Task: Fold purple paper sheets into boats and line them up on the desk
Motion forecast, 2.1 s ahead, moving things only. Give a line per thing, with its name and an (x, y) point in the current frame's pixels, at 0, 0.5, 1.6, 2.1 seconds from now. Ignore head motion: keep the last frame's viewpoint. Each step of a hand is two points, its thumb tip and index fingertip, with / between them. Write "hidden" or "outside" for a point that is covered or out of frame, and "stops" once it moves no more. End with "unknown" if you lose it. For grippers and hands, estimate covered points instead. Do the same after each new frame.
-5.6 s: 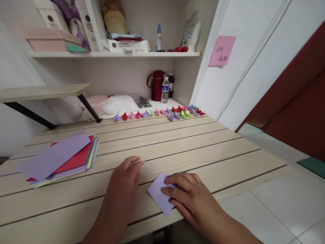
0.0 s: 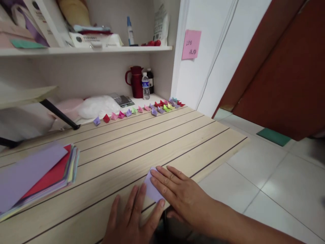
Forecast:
folded purple paper: (154, 186) (151, 169) (142, 166) (142, 165)
right hand: (168, 216)/(150, 180) (161, 194)/(148, 168) (149, 160)/(143, 157) (147, 163)/(143, 158)

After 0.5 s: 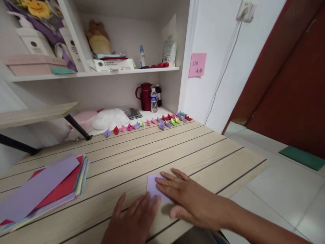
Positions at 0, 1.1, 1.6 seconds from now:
folded purple paper: (158, 188) (148, 183) (148, 182)
left hand: (155, 234)/(163, 207) (143, 197)/(145, 171) (142, 182)/(144, 172)
right hand: (169, 220)/(154, 186) (155, 178)/(150, 174) (154, 180)/(149, 174)

